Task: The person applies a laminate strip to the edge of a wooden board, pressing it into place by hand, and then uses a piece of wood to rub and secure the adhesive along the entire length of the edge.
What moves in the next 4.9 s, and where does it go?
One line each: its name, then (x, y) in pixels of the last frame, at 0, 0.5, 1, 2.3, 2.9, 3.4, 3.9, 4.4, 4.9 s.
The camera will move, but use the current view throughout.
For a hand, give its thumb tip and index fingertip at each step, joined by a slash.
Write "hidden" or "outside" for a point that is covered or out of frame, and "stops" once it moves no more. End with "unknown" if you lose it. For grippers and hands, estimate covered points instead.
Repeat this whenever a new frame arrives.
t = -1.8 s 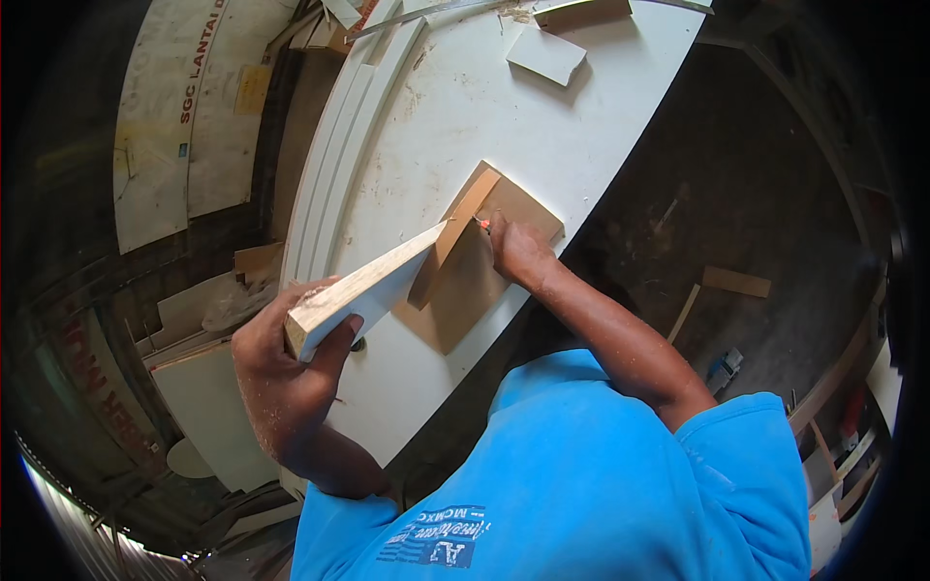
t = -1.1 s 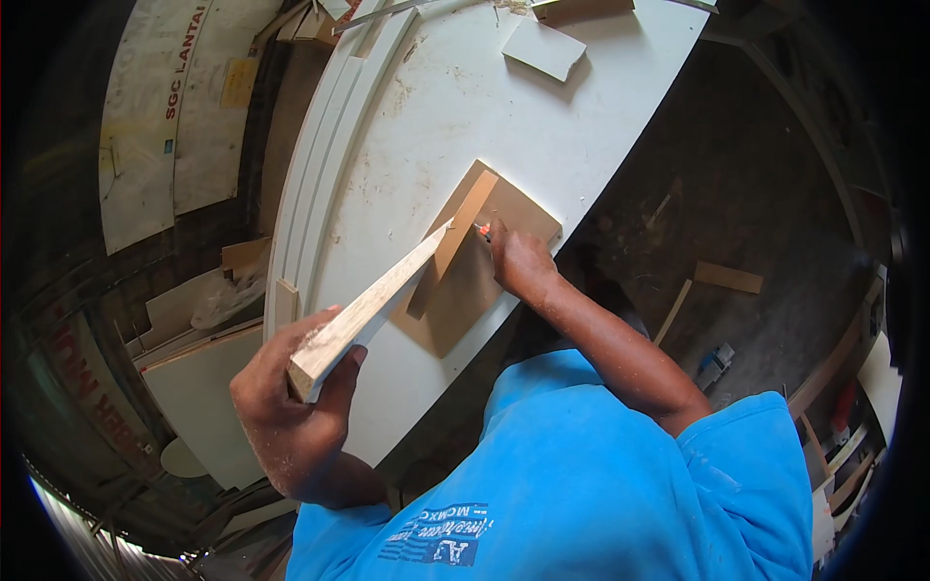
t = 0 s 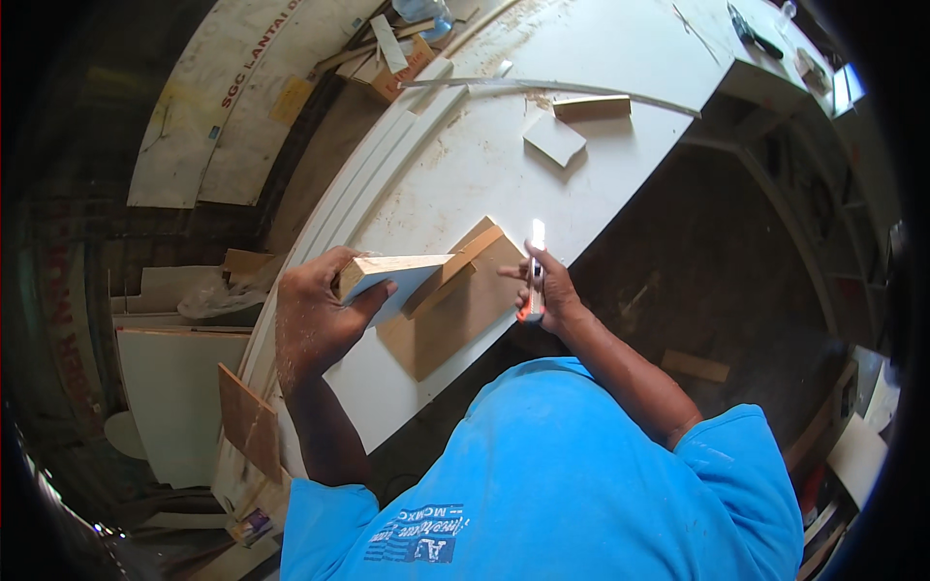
dark wood-grain board with white back: (398, 276) (424, 310) (387, 284) (446, 274) stops
tan laminate edge strip: (458, 263) (496, 225) (709, 194) (461, 415) (356, 413) (406, 413) (472, 390) (486, 379) (490, 378)
black and orange utility knife: (535, 282) (556, 166) (751, 203) (566, 393) (532, 231) (523, 206) stops
left hand: (391, 285)/(369, 262) (412, 358)/(413, 316) (384, 337)/(365, 296) (500, 415)/(515, 391) (370, 447)/(380, 442) (405, 451)/(421, 442) (447, 438)/(458, 433) (461, 419)/(467, 418) (468, 410)/(472, 408)
right hand: (521, 248)/(519, 264) (530, 134)/(518, 130) (747, 177)/(741, 156) (545, 386)/(551, 363) (521, 235)/(535, 224) (429, 312)/(424, 324) (524, 313)/(526, 293) (544, 316)/(550, 296) (551, 311)/(557, 295)

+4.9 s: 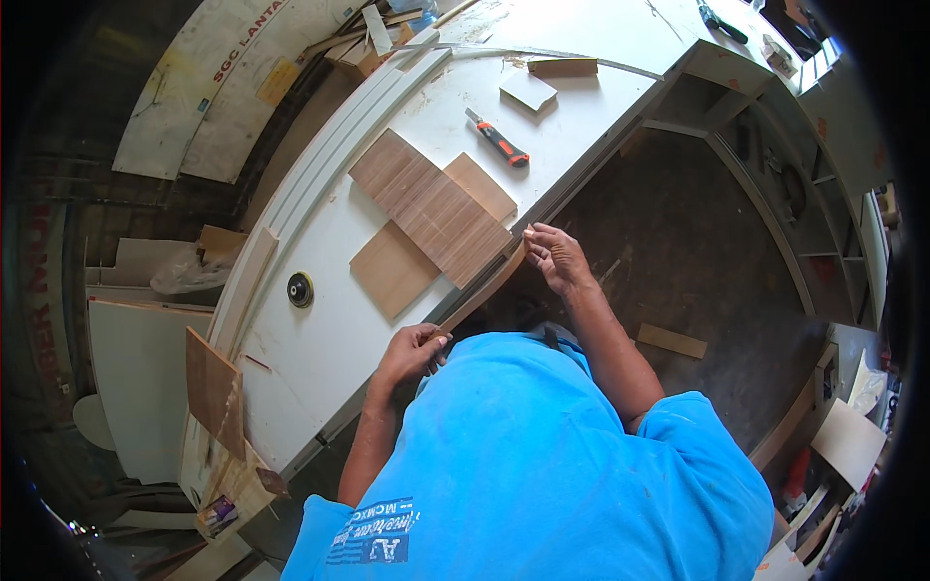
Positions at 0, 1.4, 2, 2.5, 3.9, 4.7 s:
tan laminate edge strip: (468, 304) (374, 298) (357, 282) (361, 284) (357, 280) (356, 278)
left hand: (445, 338)/(449, 339) (447, 309)/(440, 301) (451, 207)/(430, 185) (455, 213)/(432, 185) unknown
right hand: (528, 234)/(533, 225) (515, 246)/(518, 242) (509, 245)/(511, 241) (511, 247)/(513, 244) (506, 249)/(518, 238) (480, 277)/(483, 275)

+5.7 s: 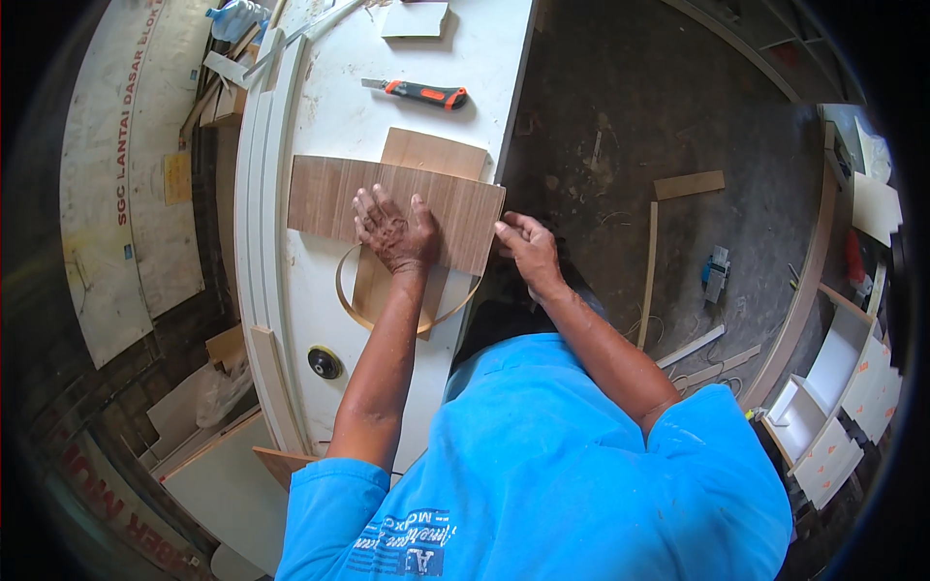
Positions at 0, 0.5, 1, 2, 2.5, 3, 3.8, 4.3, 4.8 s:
tan laminate edge strip: (363, 322) (362, 318) (360, 315) (360, 314) (358, 320) (360, 320) (363, 320) (366, 324) (378, 301)
right hand: (500, 223)/(498, 223) (491, 212)/(492, 206) (490, 214)/(492, 208) (501, 204)/(499, 199) (506, 196)/(500, 200) (486, 252)/(486, 251) (487, 267)/(486, 261) (459, 238)/(496, 215) (446, 51)/(462, 8)

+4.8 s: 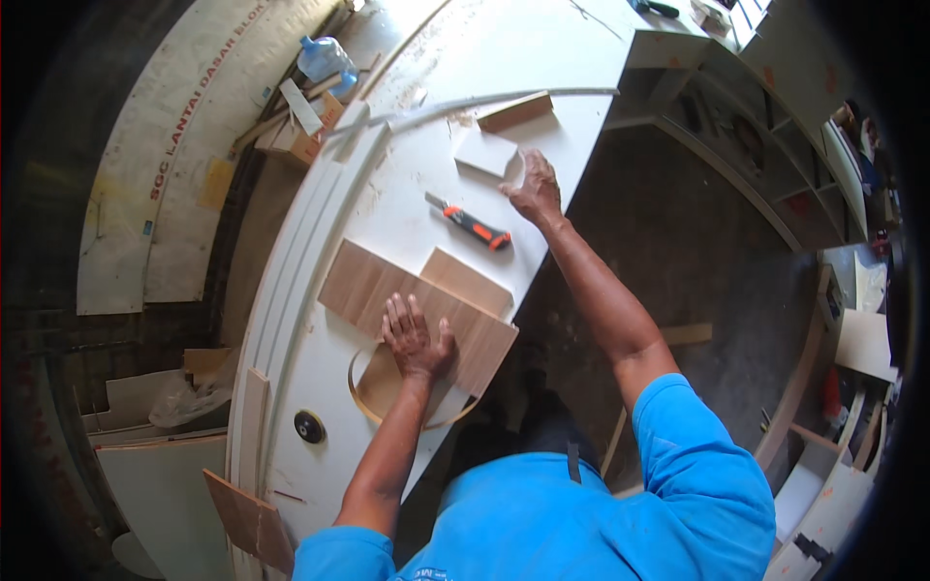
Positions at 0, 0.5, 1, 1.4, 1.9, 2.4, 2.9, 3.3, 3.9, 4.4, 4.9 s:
tan laminate edge strip: (372, 415) (372, 415) (372, 415) (372, 415) (372, 415) (372, 415) (372, 415) (372, 415) (372, 415) (378, 393) (370, 391)
small white wood block: (485, 153) (512, 169) (575, 417) (533, 428) (492, 404) (523, 357) (519, 370) (525, 355) (548, 295) (533, 241) (533, 241)
left hand: (442, 324)/(409, 297) (454, 324)/(417, 290) (574, 454)/(564, 390) (480, 374)/(470, 356) (478, 288)/(464, 295) (477, 294)/(468, 301) (477, 295)/(468, 301) (476, 292)/(466, 299) stops
right hand: (498, 189)/(522, 151) (516, 208)/(532, 159) (588, 430)/(587, 371) (548, 415)/(532, 399) (501, 393)/(505, 369) (529, 345)/(527, 327) (524, 352)/(526, 335) (529, 338)/(529, 322) (531, 288)/(561, 260) (519, 320)/(522, 327) (518, 329)/(514, 323)

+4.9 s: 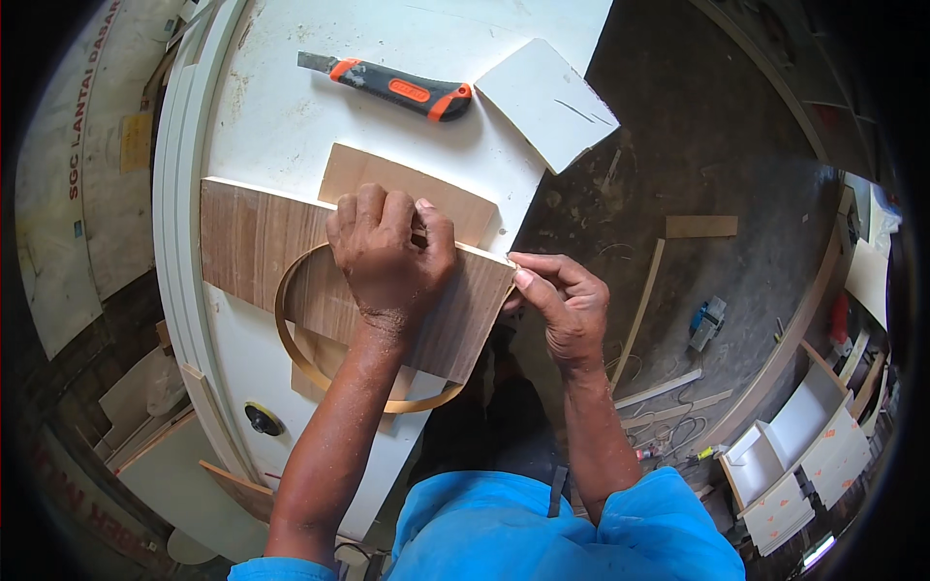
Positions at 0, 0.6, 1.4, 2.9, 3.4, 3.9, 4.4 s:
tan laminate edge strip: (312, 373) (311, 375) (310, 375) (294, 339) (296, 341) (303, 358) (305, 359)
left hand: (424, 210)/(411, 227) (420, 210)/(409, 229) (419, 211)/(408, 228) (393, 200)/(378, 226) (394, 198)/(380, 223) (403, 198)/(390, 221) (403, 195)/(387, 215)
right hand: (522, 274)/(514, 258) (537, 281)/(520, 264) (541, 287)/(534, 252) (513, 283)/(511, 277) (498, 272)/(500, 269) (499, 264)/(502, 267) (497, 263)/(499, 259)

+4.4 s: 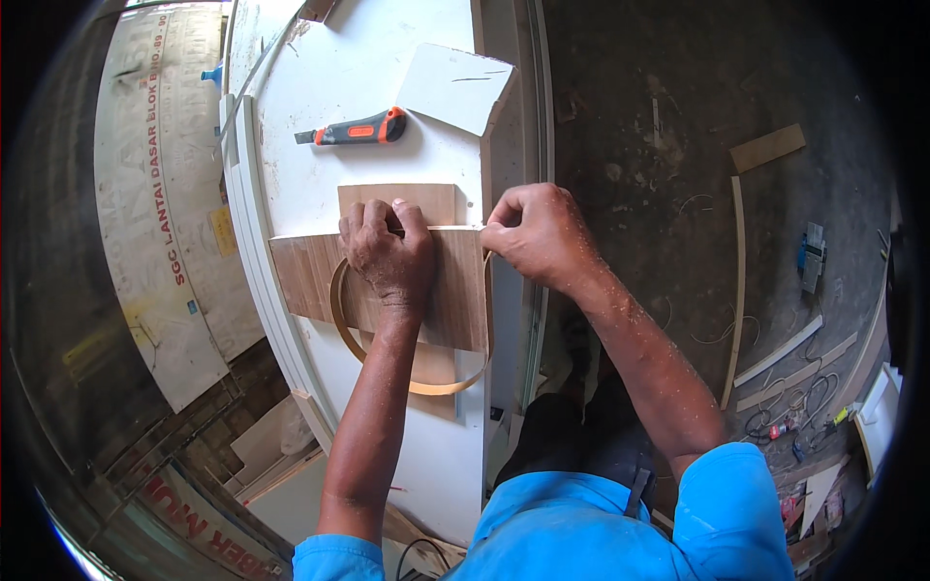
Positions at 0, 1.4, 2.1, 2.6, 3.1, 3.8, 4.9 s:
small white wood block: (455, 89) (455, 89) (443, 82) (539, 325) (534, 271) (526, 287) (534, 361)
left hand: (401, 204)/(396, 223) (405, 201)/(402, 221) (410, 193)/(405, 220) (448, 198)/(425, 228) (438, 206)/(426, 223) (437, 203)/(426, 221) (423, 192)/(418, 207)
right hand: (493, 234)/(499, 231) (607, 181)/(617, 166) (434, 123)/(438, 44) (541, 329)/(535, 266) (519, 277)/(533, 222) (512, 281)/(528, 220) (529, 381)/(535, 316)

